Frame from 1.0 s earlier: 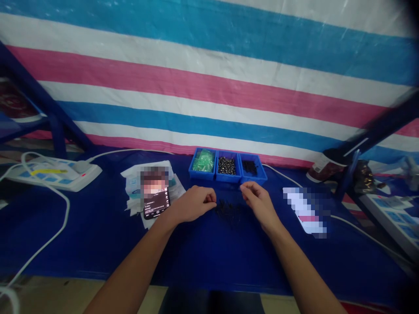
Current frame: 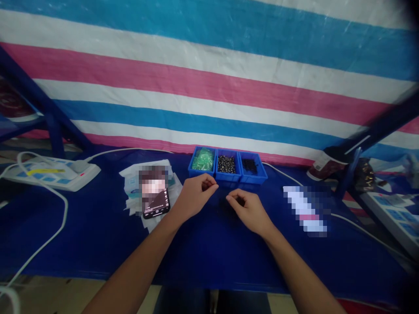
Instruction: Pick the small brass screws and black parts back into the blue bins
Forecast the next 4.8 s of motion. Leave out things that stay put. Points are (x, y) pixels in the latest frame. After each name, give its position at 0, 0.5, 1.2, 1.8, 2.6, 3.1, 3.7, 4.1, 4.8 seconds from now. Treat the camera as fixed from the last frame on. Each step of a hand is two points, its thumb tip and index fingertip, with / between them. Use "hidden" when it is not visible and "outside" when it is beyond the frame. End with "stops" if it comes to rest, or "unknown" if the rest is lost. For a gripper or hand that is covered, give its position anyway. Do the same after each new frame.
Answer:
small black part: (217, 185) (216, 183) (214, 181) (228, 197) (225, 190) (227, 192) (228, 190) hidden hidden
left hand: (217, 186)/(216, 187) (215, 183)/(212, 183) (212, 182)/(210, 182) (226, 200)/(228, 198) (225, 193)/(227, 188) (226, 191)/(221, 192) (226, 189)/(220, 193) (216, 203)/(215, 199) (211, 208)/(214, 209)
right hand: (228, 198)/(226, 203) (208, 227)/(208, 228) (206, 227)/(207, 228) (234, 195)/(230, 199) (243, 181)/(249, 187) (224, 199)/(224, 194) (233, 188)/(233, 199) (238, 182)/(243, 187) (235, 185)/(238, 191)

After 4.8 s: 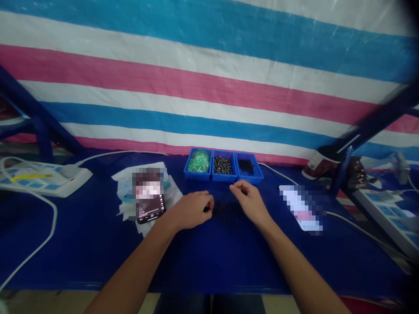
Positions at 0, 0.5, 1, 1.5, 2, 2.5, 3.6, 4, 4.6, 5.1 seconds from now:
small black part: hidden hidden hidden hidden hidden (212, 209) (223, 195) hidden hidden hidden
left hand: (208, 211)/(211, 212) (214, 196)/(218, 194) (220, 193)/(224, 190) (221, 190)/(219, 194) (210, 211)/(210, 205) (210, 209)/(211, 210) (222, 197)/(222, 196) (221, 193)/(220, 183) (215, 204)/(218, 205) (218, 205)/(220, 205)
right hand: (232, 186)/(235, 193) (225, 194)/(226, 198) (223, 196)/(221, 195) (223, 195)/(223, 203) (237, 183)/(240, 185) (234, 185)/(235, 189) (226, 191)/(227, 206) (240, 180)/(240, 184) (232, 186)/(232, 189) (227, 193)/(226, 194)

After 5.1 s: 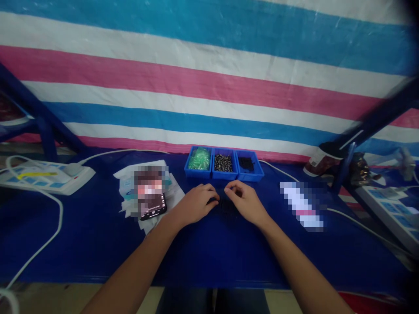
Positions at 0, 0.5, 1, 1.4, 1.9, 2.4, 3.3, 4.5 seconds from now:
small black part: hidden (215, 196) (223, 190) hidden hidden hidden hidden hidden
small black part: hidden hidden hidden hidden (217, 207) (219, 194) (222, 187) hidden
left hand: (218, 202)/(220, 201) (215, 198)/(217, 199) (219, 192)/(222, 192) (216, 190)/(219, 186) (214, 209)/(216, 210) (216, 197)/(219, 199) (220, 187)/(220, 187) (216, 207)/(219, 207)
right hand: (227, 190)/(226, 191) (226, 190)/(224, 190) (225, 189)/(228, 202) (246, 173)/(253, 177) (231, 196)/(227, 194) (224, 193)/(222, 197) (225, 189)/(223, 195) (239, 184)/(240, 184)

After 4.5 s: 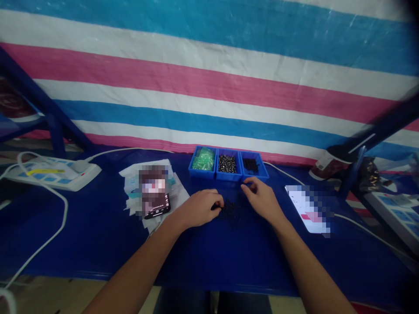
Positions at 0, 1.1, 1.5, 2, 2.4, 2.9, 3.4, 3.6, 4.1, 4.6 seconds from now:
small black part: (221, 207) (228, 193) (228, 190) (231, 192) hidden hidden hidden hidden hidden hidden
small black part: hidden hidden hidden hidden hidden hidden hidden (221, 207) (226, 190) (228, 191)
left hand: (219, 208)/(222, 209) (228, 197)/(226, 195) (226, 194)/(228, 192) (228, 194)/(229, 192) (223, 204)/(223, 202) (219, 210)/(219, 211) (219, 210)/(220, 210) (219, 207)/(220, 209) (224, 192)/(231, 190) (226, 192)/(226, 191)
right hand: (243, 186)/(244, 185) (229, 190)/(232, 197) (231, 189)/(229, 191) (233, 188)/(235, 198) (248, 177)/(250, 176) (237, 184)/(236, 186) (235, 185)/(235, 187) (233, 189)/(233, 191) (228, 194)/(227, 195) (229, 192)/(228, 197)

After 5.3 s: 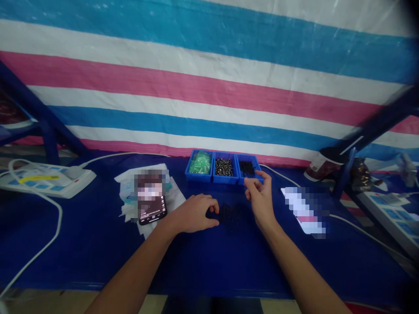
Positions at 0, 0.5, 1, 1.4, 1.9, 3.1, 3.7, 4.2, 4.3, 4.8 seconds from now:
small black part: hidden hidden (217, 214) (223, 195) (225, 195) hidden hidden hidden hidden hidden
left hand: (217, 222)/(217, 215) (215, 217)/(217, 219) (215, 216)/(217, 216) (220, 196)/(227, 197) (222, 196)/(225, 195) (216, 212)/(220, 212) (217, 211)/(221, 212) (216, 205)/(220, 205) stops
right hand: (247, 179)/(255, 173) (238, 184)/(237, 182) (237, 184)/(236, 185) (226, 196)/(224, 199) (226, 194)/(226, 204) (231, 189)/(233, 195) (231, 189)/(233, 195) (225, 197)/(225, 200) (223, 200)/(222, 204) (224, 200)/(223, 206)

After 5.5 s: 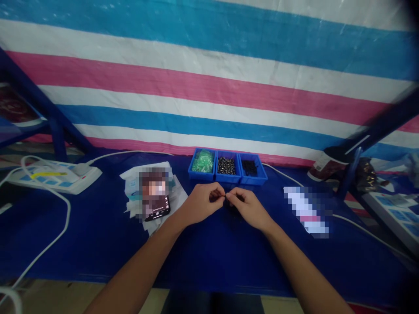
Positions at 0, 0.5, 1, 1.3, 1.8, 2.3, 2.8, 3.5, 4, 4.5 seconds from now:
small black part: hidden hidden hidden (222, 204) (228, 191) hidden hidden hidden hidden hidden
small black part: hidden hidden hidden hidden hidden hidden hidden hidden (219, 199) (224, 192)
left hand: (224, 198)/(225, 198) (218, 209)/(217, 203) (222, 209)/(222, 207) (221, 205)/(221, 206) (226, 192)/(227, 194) (220, 185)/(223, 184) (222, 201)/(229, 197) (221, 199)/(224, 198) (217, 201)/(222, 201) (223, 193)/(223, 190)
right hand: (228, 194)/(229, 204) (254, 175)/(260, 174) (242, 183)/(241, 184) (240, 184)/(239, 186) (229, 194)/(225, 197) (235, 186)/(235, 198) (254, 176)/(254, 179) (234, 198)/(227, 196) (232, 196)/(228, 194) (227, 198)/(225, 200)

